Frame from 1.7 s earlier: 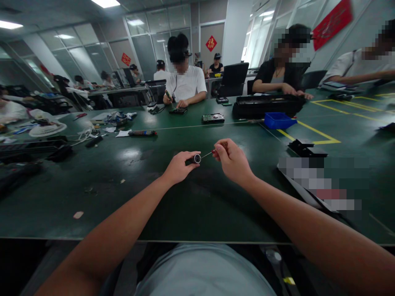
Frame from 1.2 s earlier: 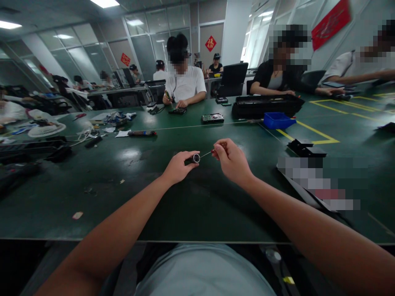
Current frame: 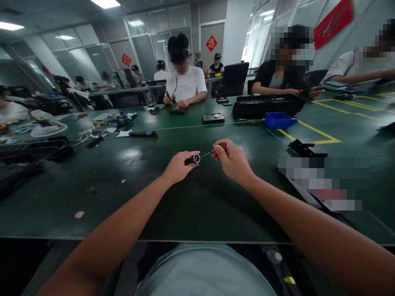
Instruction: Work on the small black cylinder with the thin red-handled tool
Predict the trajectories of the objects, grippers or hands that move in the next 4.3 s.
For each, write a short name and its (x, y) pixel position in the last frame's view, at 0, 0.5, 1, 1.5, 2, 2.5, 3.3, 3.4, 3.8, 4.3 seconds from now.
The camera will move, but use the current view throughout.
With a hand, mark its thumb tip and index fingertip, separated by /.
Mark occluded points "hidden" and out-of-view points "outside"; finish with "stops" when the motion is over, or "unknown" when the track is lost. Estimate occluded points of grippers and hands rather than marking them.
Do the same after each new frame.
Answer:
small black cylinder: (193, 160) (193, 159) (193, 161) (193, 162) (193, 163) (193, 162) (192, 161) (193, 163) (184, 158) (172, 151)
left hand: (197, 165)/(200, 152) (196, 164)/(199, 152) (197, 166)/(200, 155) (198, 167)/(201, 156) (198, 168)/(201, 157) (197, 167)/(200, 156) (199, 163)/(198, 158) (200, 166)/(201, 160) (200, 172)/(199, 169) (175, 142)/(178, 146)

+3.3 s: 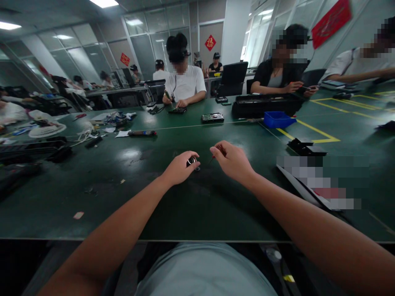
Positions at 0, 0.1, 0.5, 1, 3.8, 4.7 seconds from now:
small black cylinder: (191, 161) (193, 163) (183, 158) (171, 151) (32, 175) (187, 154)
left hand: (198, 162)/(198, 158) (200, 166)/(201, 159) (200, 172)/(198, 168) (175, 142)/(178, 145) (26, 174)/(30, 168) (190, 151)/(195, 142)

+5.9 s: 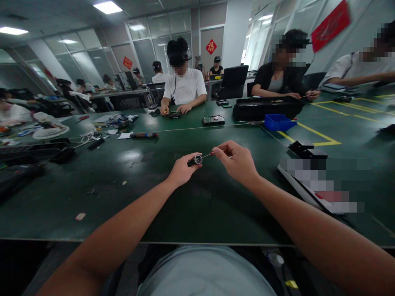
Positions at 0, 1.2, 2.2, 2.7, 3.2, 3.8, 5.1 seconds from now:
right hand: (214, 149)/(217, 154) (214, 153)/(210, 150) (215, 153)/(211, 147) (215, 152)/(213, 151) (223, 141)/(220, 149) (220, 143)/(218, 148) (216, 150)/(212, 150)

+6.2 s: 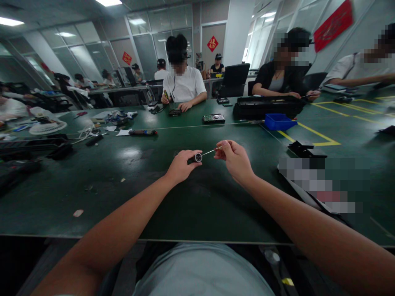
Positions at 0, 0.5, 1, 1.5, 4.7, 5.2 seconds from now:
thin red-handled tool: (215, 150) (218, 150) (221, 143) (218, 146) (217, 150) (217, 149)
left hand: (200, 163)/(202, 152) (200, 164)/(201, 155) (209, 166)/(206, 162) (219, 190)/(218, 185) unknown
right hand: (222, 140)/(218, 146) (222, 140)/(220, 146) (228, 138)/(226, 140) (225, 139)/(223, 142) (221, 141)/(220, 146) (222, 141)/(220, 146)

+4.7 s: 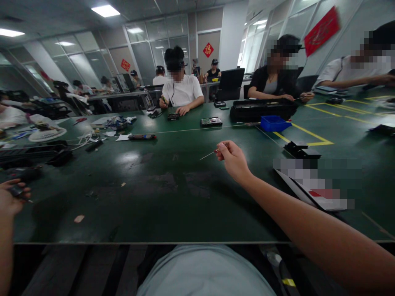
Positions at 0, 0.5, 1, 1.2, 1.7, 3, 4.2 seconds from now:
small black cylinder: hidden hidden hidden (79, 157) (163, 147) (190, 162) (191, 163)
thin red-handled tool: (215, 152) (215, 152) (215, 152) (215, 152) (215, 152) (210, 153) (206, 157)
right hand: (219, 144)/(217, 148) (219, 144)/(217, 149) (219, 145)/(217, 149) (219, 144)/(217, 149) (220, 144)/(218, 148) (215, 146)/(214, 148) (207, 156)/(210, 157)

